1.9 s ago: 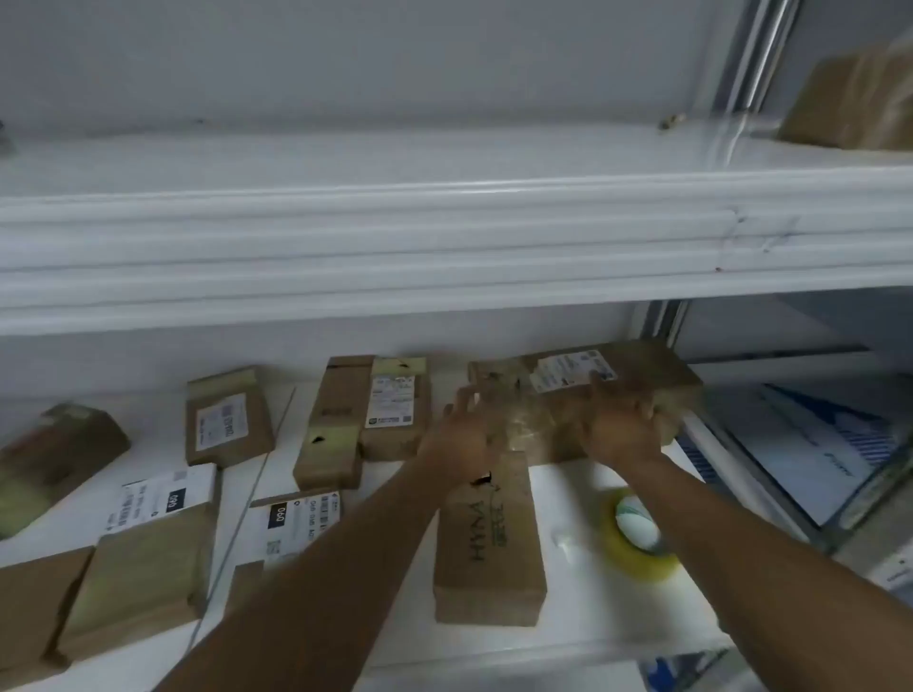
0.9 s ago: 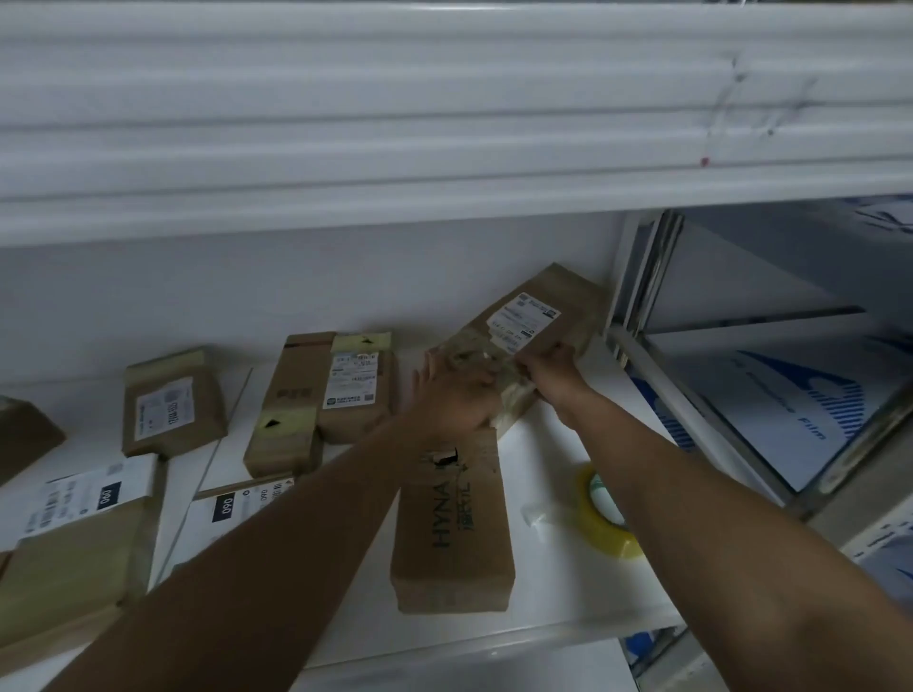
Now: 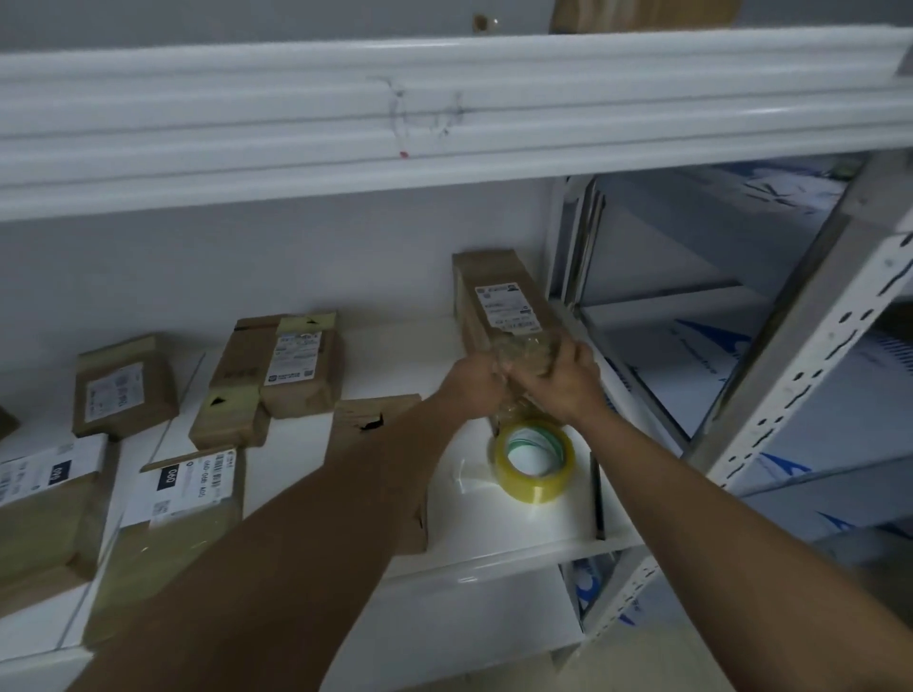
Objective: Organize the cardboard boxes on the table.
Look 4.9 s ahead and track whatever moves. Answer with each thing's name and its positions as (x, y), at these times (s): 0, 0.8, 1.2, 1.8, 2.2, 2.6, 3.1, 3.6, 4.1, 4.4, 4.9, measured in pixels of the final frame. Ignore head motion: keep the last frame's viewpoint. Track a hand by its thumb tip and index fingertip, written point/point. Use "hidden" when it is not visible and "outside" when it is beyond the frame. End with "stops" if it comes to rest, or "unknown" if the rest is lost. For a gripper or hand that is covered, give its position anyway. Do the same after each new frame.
large cardboard box with white label: (508, 325) (556, 328) stops
cardboard box printed HYNA: (377, 449) (371, 474) (429, 366) (467, 311) stops
small cardboard box with white label and taped end: (301, 364) (301, 364) (301, 364) (301, 364) (301, 364) (320, 371) (380, 366) (408, 329) stops
flat taped cardboard box with label: (168, 539) (168, 539) (168, 539) (171, 543) (213, 540) (271, 513) (316, 488) (322, 463) (351, 423) (351, 416) (353, 447)
left hand: (505, 376)/(507, 375) (348, 446)/(332, 451) (365, 436)/(344, 422) (204, 489)/(181, 466) (230, 536)/(158, 527) (268, 535)/(219, 510) (308, 503)/(272, 467) (309, 491)/(292, 454) (331, 459)/(310, 453) (259, 442)/(284, 442) (318, 502)/(291, 446)
right hand: (503, 365)/(556, 331) (385, 505)/(406, 448) (415, 419)/(422, 375) (422, 342)/(457, 320) (275, 429)/(280, 375) (311, 433)/(310, 385) (371, 401)/(388, 382) (385, 362)/(411, 325) (383, 443)/(388, 418) (410, 437)/(398, 402) (388, 450)/(379, 407)

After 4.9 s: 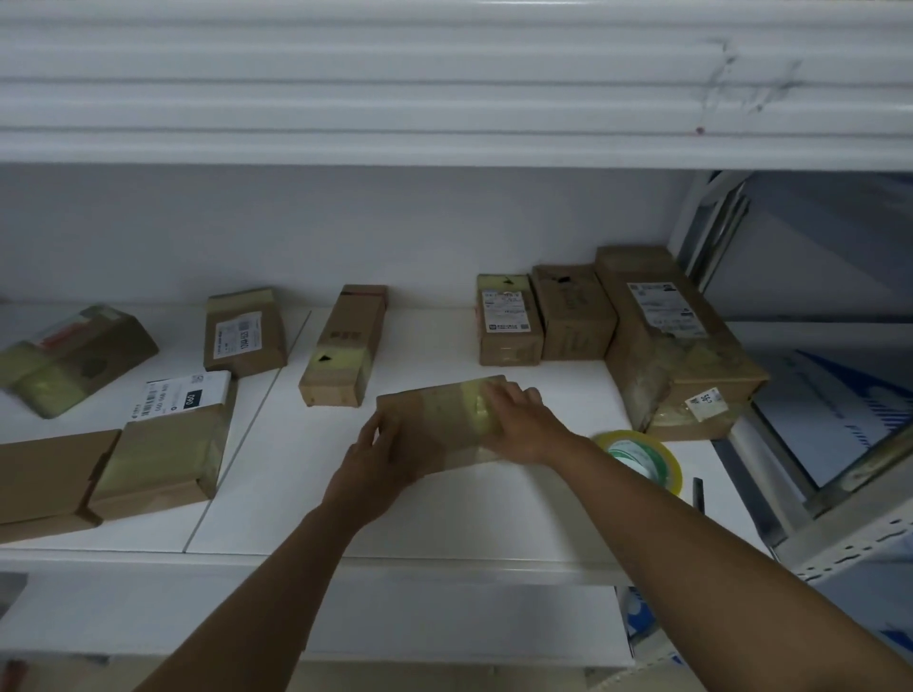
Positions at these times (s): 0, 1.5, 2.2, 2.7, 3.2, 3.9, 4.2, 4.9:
flat taped cardboard box with label: (444, 425) (560, 383) stops
long narrow cardboard box: (344, 345) (344, 345) (414, 344) (453, 349) stops
small flat labelled box with tape flap: (244, 332) (244, 332) (244, 332) (244, 332) (280, 338) (316, 354) (325, 354) (376, 345)
flat cardboard box with wide tape band: (165, 444) (165, 444) (165, 444) (158, 438) (177, 442) (233, 430) (231, 420) (274, 416)
left hand: (411, 471)/(391, 413) (333, 430)/(317, 405) (281, 425)/(285, 407) (215, 419)/(219, 401) (193, 489)/(161, 436) (190, 442)/(174, 425) (241, 454)/(217, 411) (265, 459)/(269, 421)
right hand: (487, 435)/(480, 391) (385, 428)/(399, 394) (372, 412)/(409, 401) (293, 384)/(312, 343) (232, 368)/(283, 341) (351, 374)/(379, 365) (314, 403)/(318, 378) (359, 369)/(375, 370)

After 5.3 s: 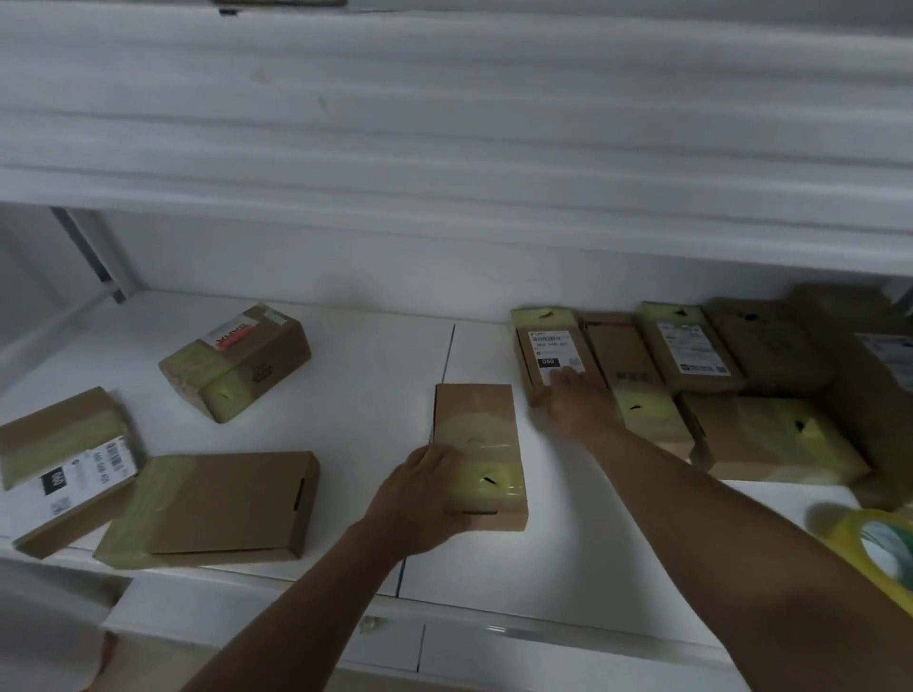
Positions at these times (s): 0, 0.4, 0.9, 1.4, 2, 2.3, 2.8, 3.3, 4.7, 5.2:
flat cardboard box with wide tape band: (479, 455) (532, 473) (547, 507) (492, 440) (488, 348) stops
flat cardboard box with yellow-taped end: (211, 508) (211, 508) (211, 508) (211, 508) (216, 512) (256, 495) (295, 471) (260, 494) (296, 461) (356, 452)
cardboard box with red and white label: (235, 361) (235, 361) (235, 361) (235, 361) (235, 361) (235, 361) (235, 361) (235, 361) (243, 358) (286, 375)
left hand: (481, 516)/(465, 460) (554, 546)/(521, 484) (526, 548)/(520, 476) (456, 495)/(421, 453) (301, 561)/(252, 520) (312, 543)/(304, 500) (226, 497)/(219, 492) (186, 516)/(204, 480) (234, 378)/(197, 341) (227, 377)/(257, 389)
right hand: (550, 394)/(555, 380) (594, 441)/(598, 429) (603, 459)/(608, 455) (525, 539)/(544, 495) (496, 394)/(493, 382) (390, 425)/(401, 382) (320, 467)/(374, 437) (326, 501)/(347, 484) (315, 481)/(317, 455) (355, 425)/(364, 423)

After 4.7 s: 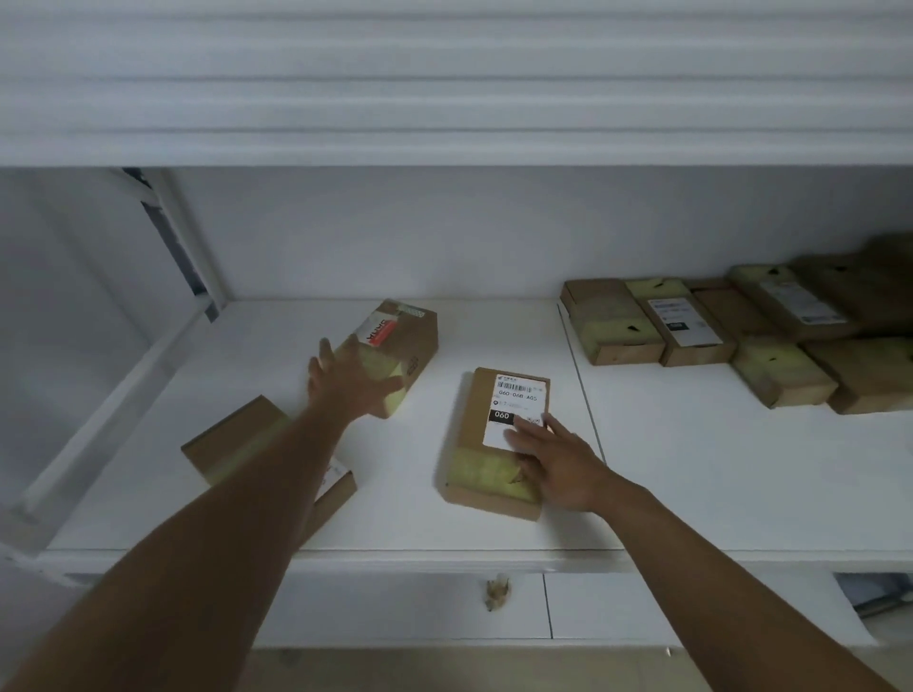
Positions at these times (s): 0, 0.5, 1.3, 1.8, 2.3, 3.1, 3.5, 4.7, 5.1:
flat cardboard box with yellow-taped end: (498, 441) (574, 421) (590, 424) (713, 432) (752, 411) (692, 383) (684, 385) stops
cardboard box with red and white label: (389, 354) (462, 362) (479, 419) (612, 427) (678, 410) (571, 386) (565, 314) (558, 302) (558, 302)
flat cardboard box with yellow tape around its middle: (257, 459) (257, 459) (257, 459) (257, 459) (257, 459) (257, 459) (257, 459) (284, 458) (382, 472)
left hand: (407, 371)/(348, 341) (430, 367)/(447, 377) (471, 424)/(459, 419) (616, 435)/(596, 421) (693, 417)/(665, 415) (584, 386)/(556, 392) (564, 308)/(547, 323) (285, 519)/(286, 518) (282, 490)/(265, 470)
right hand: (521, 457)/(506, 435) (563, 398)/(559, 397) (516, 426)/(507, 427) (679, 496)/(682, 474) (755, 481)/(731, 437) (732, 430)/(713, 407) (674, 461)/(665, 449) (319, 479)/(330, 444) (467, 523)/(436, 477)

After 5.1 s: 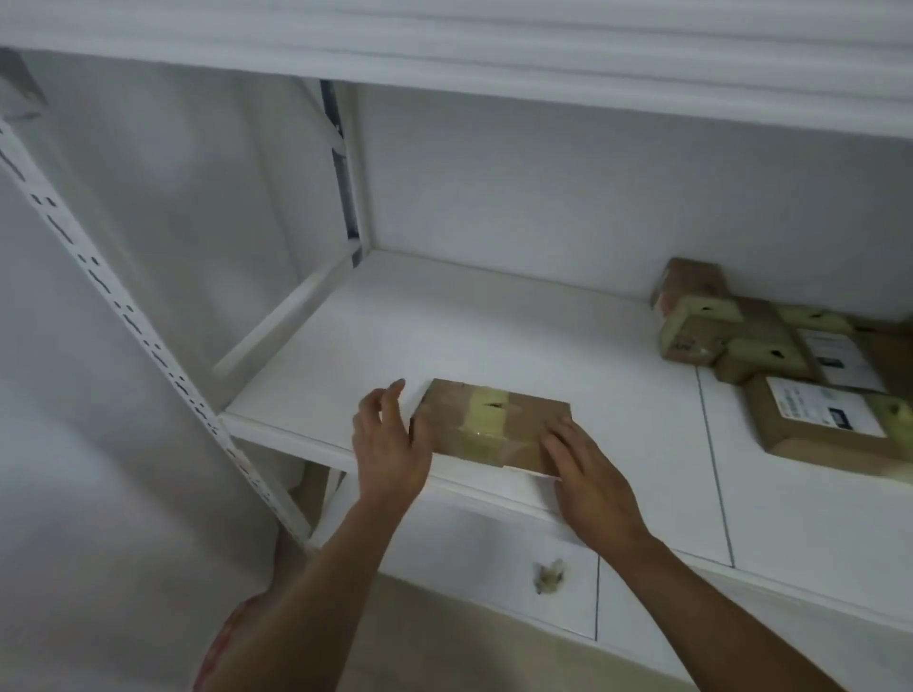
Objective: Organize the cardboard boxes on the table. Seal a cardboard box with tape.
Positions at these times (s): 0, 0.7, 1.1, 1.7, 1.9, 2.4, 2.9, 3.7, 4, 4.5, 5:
flat cardboard box with yellow tape around its middle: (492, 425) (510, 439) (620, 454) (719, 418) (717, 423) (649, 410) (691, 388) (672, 432) (727, 504) outside outside
left hand: (420, 410)/(403, 393) (476, 411)/(461, 389) (583, 453)/(548, 453) (721, 429)/(693, 431) (706, 437)/(684, 444) (627, 412)/(591, 400) (644, 400)/(619, 389) (687, 449)/(643, 440) (754, 538)/(705, 529) outside/(883, 555) outside
right hand: (568, 491)/(550, 440) (556, 467)/(564, 448) (684, 466)/(699, 445) (747, 484)/(758, 470) (754, 476)/(759, 464) (700, 459)/(704, 401) (767, 449)/(762, 400) outside outside outside outside

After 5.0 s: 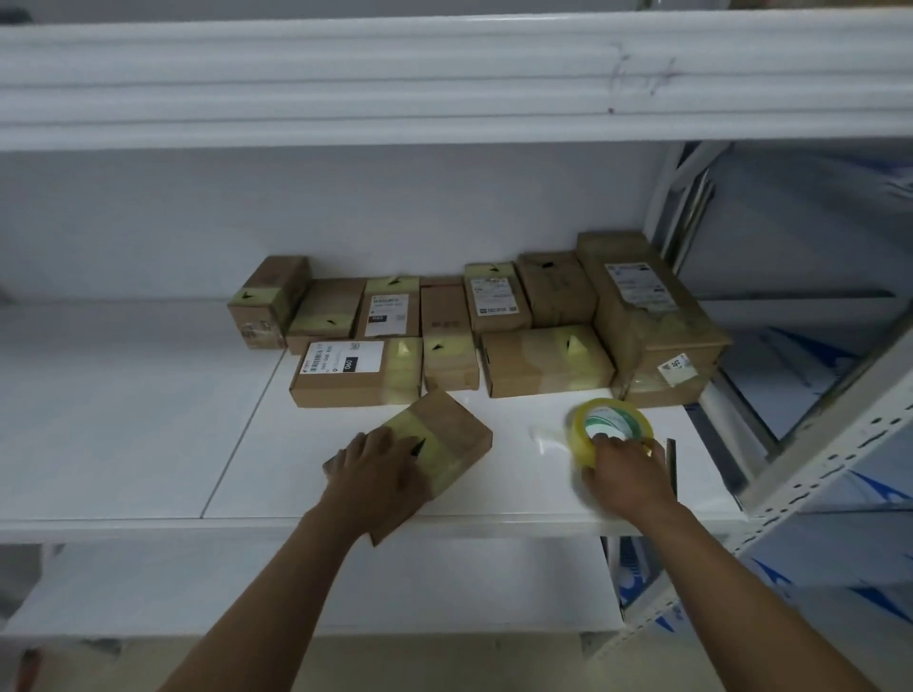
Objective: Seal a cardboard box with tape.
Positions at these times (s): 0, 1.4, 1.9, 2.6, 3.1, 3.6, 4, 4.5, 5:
flat cardboard box with yellow tape around its middle: (414, 459) (430, 482) stops
roll of yellowish packing tape: (611, 432) (506, 449) (509, 419) (551, 443) (533, 436) (517, 440) (527, 459) stops
left hand: (427, 482)/(409, 459) (464, 408)/(467, 422) (445, 392)/(454, 400) (415, 370)/(404, 388) (396, 386)/(388, 401) (394, 426)/(385, 444) (401, 424)/(388, 439) (400, 435)/(397, 446) (405, 433)/(390, 421)
right hand: (586, 461)/(593, 447) (523, 450)/(519, 455) (521, 421)/(512, 412) (519, 407)/(554, 433) (507, 444)/(525, 419) (489, 445)/(469, 410) (484, 440)/(483, 429) (497, 444)/(491, 425) (494, 446)/(493, 423)

